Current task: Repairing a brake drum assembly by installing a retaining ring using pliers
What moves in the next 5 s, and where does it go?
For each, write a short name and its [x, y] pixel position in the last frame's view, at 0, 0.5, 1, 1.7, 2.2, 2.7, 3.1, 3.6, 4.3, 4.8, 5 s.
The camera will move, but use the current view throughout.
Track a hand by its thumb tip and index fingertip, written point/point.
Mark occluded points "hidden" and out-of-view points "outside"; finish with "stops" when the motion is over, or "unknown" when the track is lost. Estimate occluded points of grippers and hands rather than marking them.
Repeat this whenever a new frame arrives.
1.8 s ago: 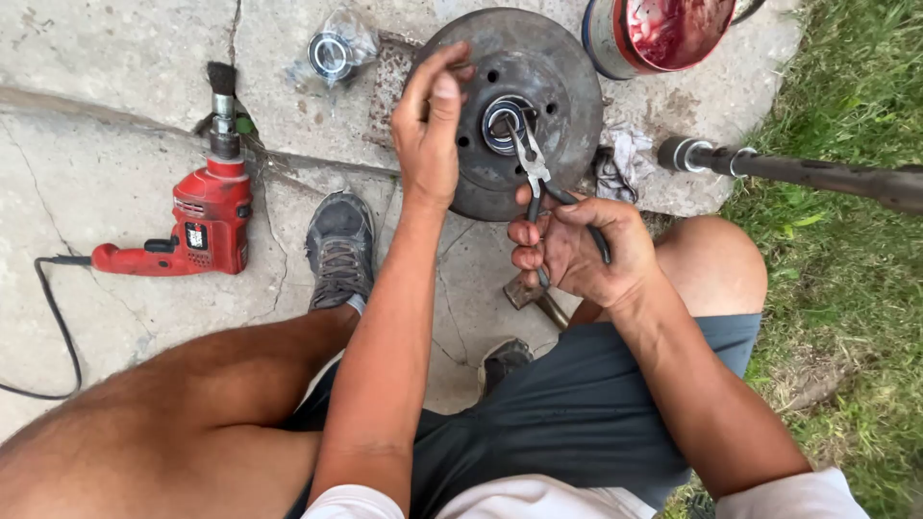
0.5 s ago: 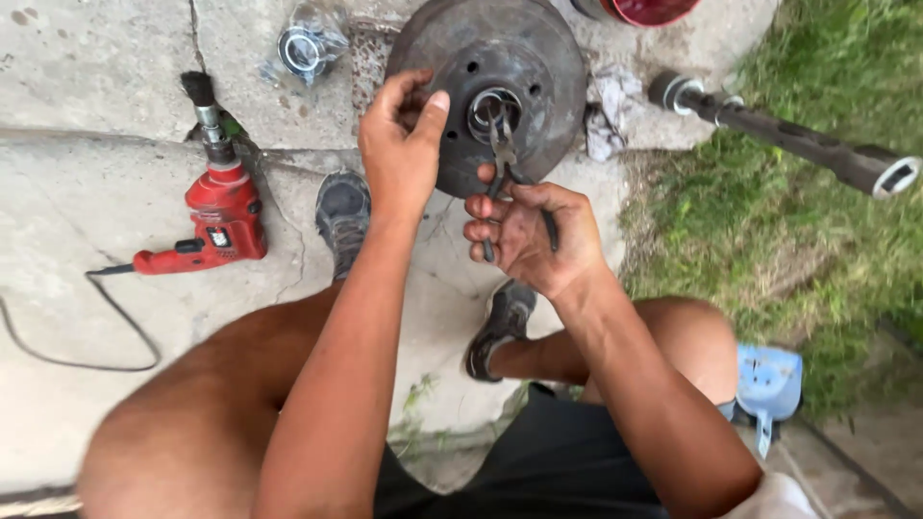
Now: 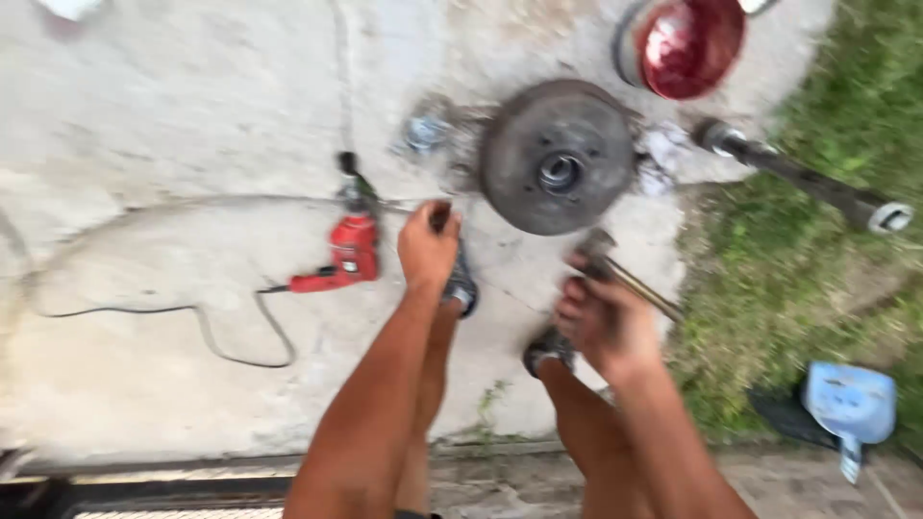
metal retaining ring: [440, 216] [426, 211] [468, 211] [305, 486] outside outside outside outside outside hidden hidden
black-handled needle-nose pliers: [594, 271] [591, 336] [606, 312] [545, 222] [230, 460] outside outside outside outside hidden hidden
left hand: [458, 215]/[448, 205] [443, 200]/[437, 209] [462, 202]/[449, 196] [300, 472]/[286, 462] outside/[154, 502] outside outside outside outside unknown
right hand: [588, 283]/[572, 259] [568, 353]/[558, 330] [580, 327]/[574, 309] [521, 282]/[516, 248] outside/[132, 482] outside outside outside outside unknown

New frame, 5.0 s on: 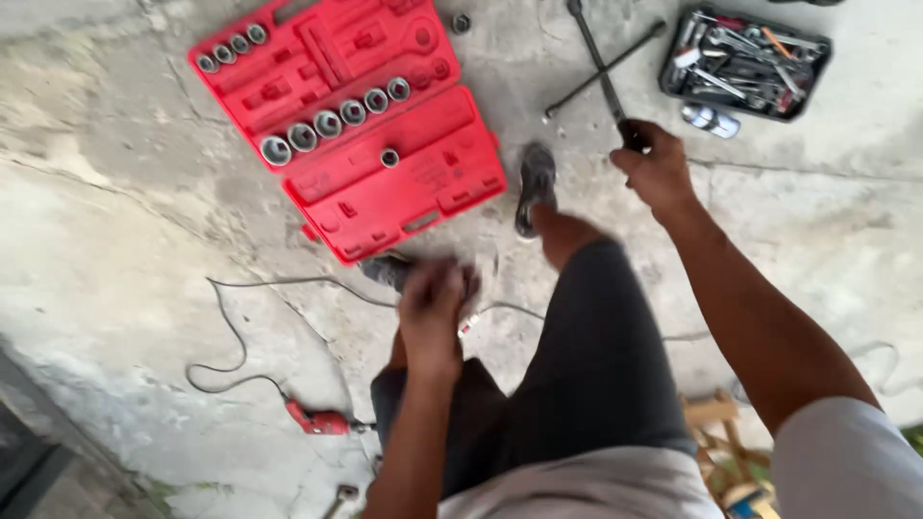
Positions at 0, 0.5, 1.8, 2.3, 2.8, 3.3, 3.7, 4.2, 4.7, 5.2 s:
metal retaining ring: [470, 274] [452, 96] outside outside [293, 137] hidden hidden hidden hidden hidden
black-handled needle-nose pliers: [626, 130] [580, 6] outside stops
red-handled bent-tip snap ring pliers: hidden hidden outside outside [268, 124] [8, 390] hidden hidden hidden hidden
left hand: [456, 274]/[443, 263] [450, 84]/[435, 72] outside [405, 10]/[400, 4] [285, 132]/[264, 125] unknown
right hand: [615, 153]/[623, 128] [567, 33]/[576, 18] outside [429, 55]/outside [338, 217]/[240, 72] outside unknown

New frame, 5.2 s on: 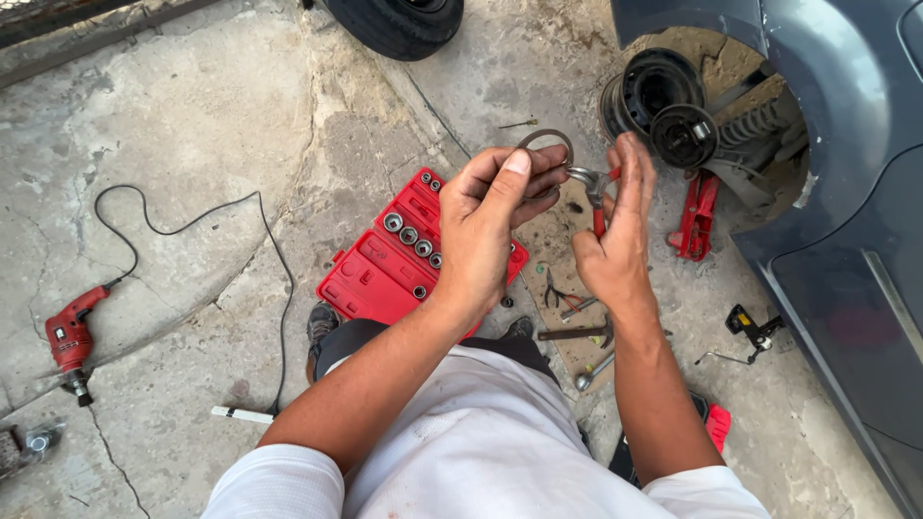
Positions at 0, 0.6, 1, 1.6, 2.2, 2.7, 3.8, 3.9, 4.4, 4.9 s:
metal retaining ring: [544, 156] [563, 149] [560, 145] [530, 128] [520, 128] [530, 128] [560, 128] stops
red-handled bent-tip snap ring pliers: [601, 198] [604, 190] [613, 193] [574, 202] [560, 206] [575, 197] [625, 179] [629, 178] [629, 174] [628, 170]
left hand: [524, 153]/[547, 160] [548, 145]/[568, 158] [541, 141]/[563, 153] [509, 124]/[530, 132] [495, 123]/[517, 138] [504, 120]/[528, 139] [532, 124]/[557, 149] [531, 126]/[553, 158] [534, 123]/[550, 164] [536, 125]/[550, 167]
right hand: [595, 246]/[625, 141] [585, 237]/[619, 133] [603, 230]/[625, 133] [560, 217]/[557, 196] [540, 262]/[511, 201] [534, 228]/[533, 204] [636, 173]/[618, 154] [636, 177]/[619, 155] [643, 167]/[624, 145] [639, 154]/[624, 139]

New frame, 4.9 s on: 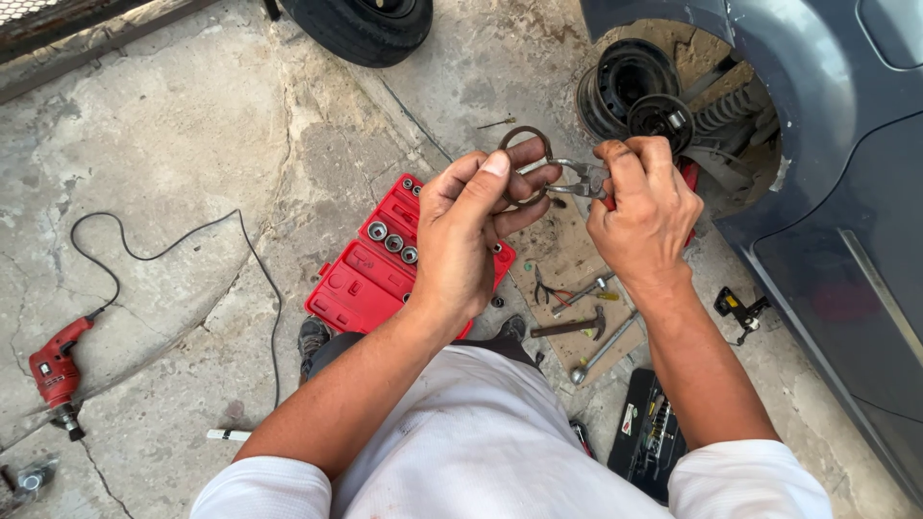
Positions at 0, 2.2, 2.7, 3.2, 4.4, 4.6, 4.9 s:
metal retaining ring: [524, 156] hidden hidden [520, 316] [140, 278] outside outside
red-handled bent-tip snap ring pliers: [603, 183] [574, 321] [574, 321] [574, 321] hidden hidden hidden
orange-handled straight snap ring pliers: [558, 294] [554, 294] [562, 303] [577, 291] [217, 264] [65, 317] outside
right hand: [613, 166]/[596, 152] [556, 290]/[562, 285] [566, 298]/[565, 297] [584, 292]/[585, 294] [237, 299]/[241, 275] [122, 326]/[128, 318] outside

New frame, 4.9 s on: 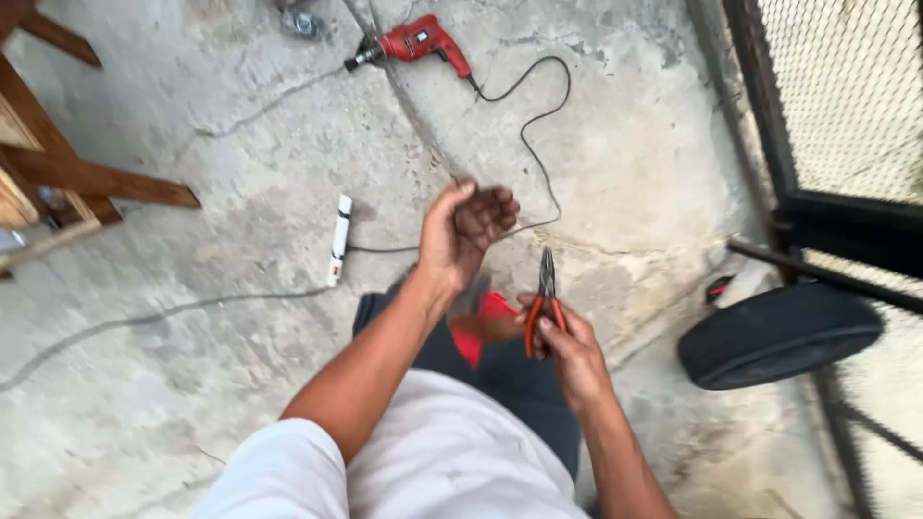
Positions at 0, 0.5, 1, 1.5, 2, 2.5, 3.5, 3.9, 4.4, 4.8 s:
metal retaining ring: [483, 216] outside outside outside outside outside outside outside outside outside
orange-handled straight snap ring pliers: [545, 303] [627, 69] outside outside outside outside outside outside outside outside
left hand: [471, 184]/[479, 188] outside outside outside outside outside outside outside outside outside
right hand: [540, 319]/[523, 296] [641, 134]/[593, 71] outside outside outside outside outside outside outside outside

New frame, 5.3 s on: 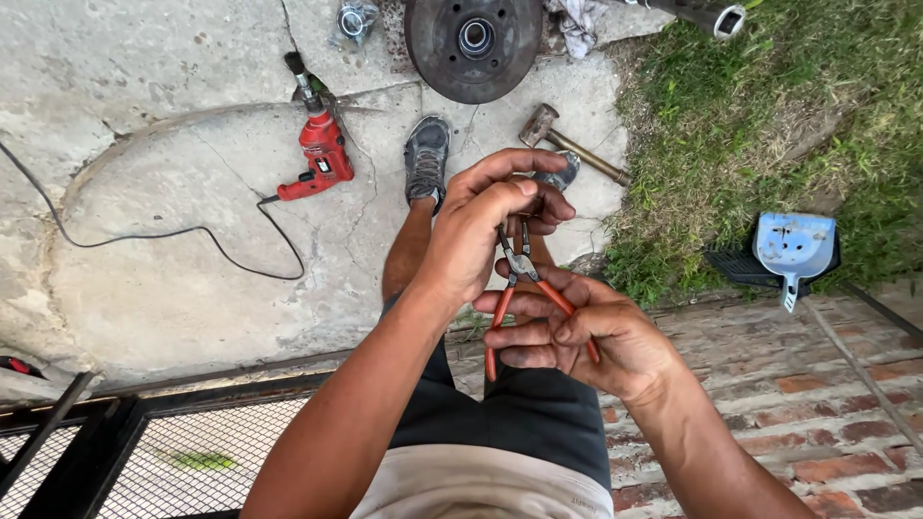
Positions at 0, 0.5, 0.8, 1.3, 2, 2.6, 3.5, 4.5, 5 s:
metal retaining ring: [524, 209] [509, 236] [509, 256] [508, 288] [508, 329] [508, 327] [533, 269] [484, 42] [474, 43]
orange-handled straight snap ring pliers: [525, 285] [509, 310] [494, 352] [506, 393] [512, 390] [516, 388] [555, 336] [497, 78] [492, 86]
left hand: [529, 187]/[562, 168] [524, 210]/[549, 188] [513, 255]/[536, 242] [517, 298]/[545, 293] [505, 297]/[531, 284] [506, 299]/[521, 263] [526, 233]/[542, 229] [469, 14]/[485, 12] [452, 29]/[467, 15]
right hand: [558, 344]/[505, 282] [548, 334]/[495, 300] [570, 380]/[513, 345] [537, 411]/[479, 397] [569, 427]/[478, 401] [568, 425]/[480, 402] [605, 363]/[520, 340] [522, 76]/[475, 86] [514, 87]/[474, 94]

